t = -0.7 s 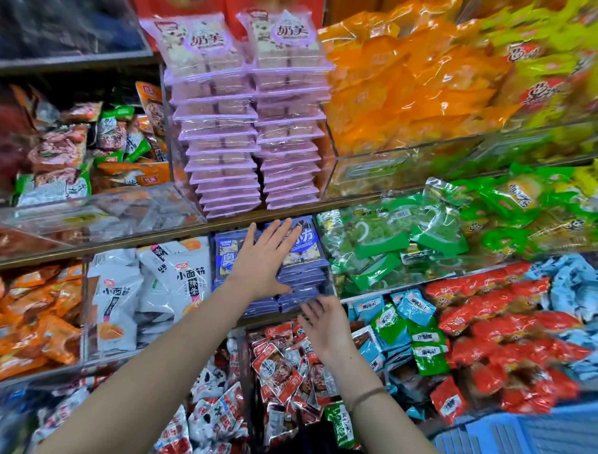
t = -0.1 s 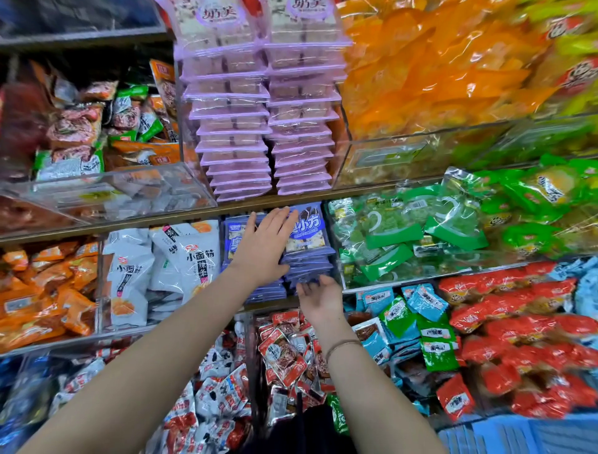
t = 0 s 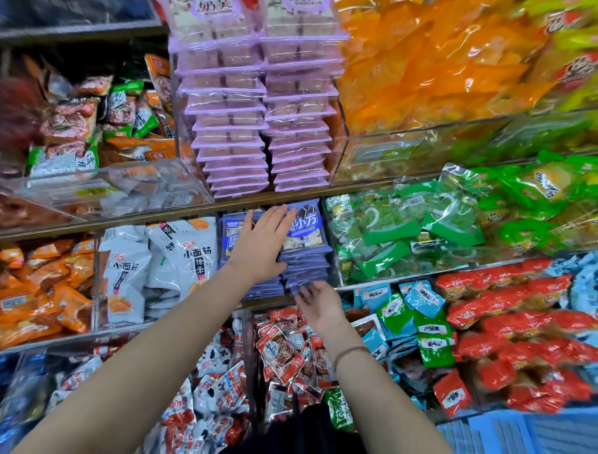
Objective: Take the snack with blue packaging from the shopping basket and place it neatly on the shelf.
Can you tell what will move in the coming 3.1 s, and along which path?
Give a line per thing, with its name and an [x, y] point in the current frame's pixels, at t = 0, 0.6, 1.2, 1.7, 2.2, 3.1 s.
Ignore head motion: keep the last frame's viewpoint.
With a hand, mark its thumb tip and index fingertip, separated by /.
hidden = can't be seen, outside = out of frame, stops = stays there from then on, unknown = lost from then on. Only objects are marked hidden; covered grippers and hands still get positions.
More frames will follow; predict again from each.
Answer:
blue snack packet: [307, 281] [307, 284] [306, 282] [296, 290] [296, 290] hidden
left hand: [289, 260]/[292, 205] [290, 264]/[294, 206] [293, 266]/[293, 206] [263, 282]/[247, 210] [266, 278]/[242, 213] [253, 80]/outside
right hand: [309, 284]/[306, 278] [313, 284]/[308, 286] [319, 282]/[312, 283] [308, 275]/[309, 279] [297, 267]/[286, 214] [288, 80]/outside

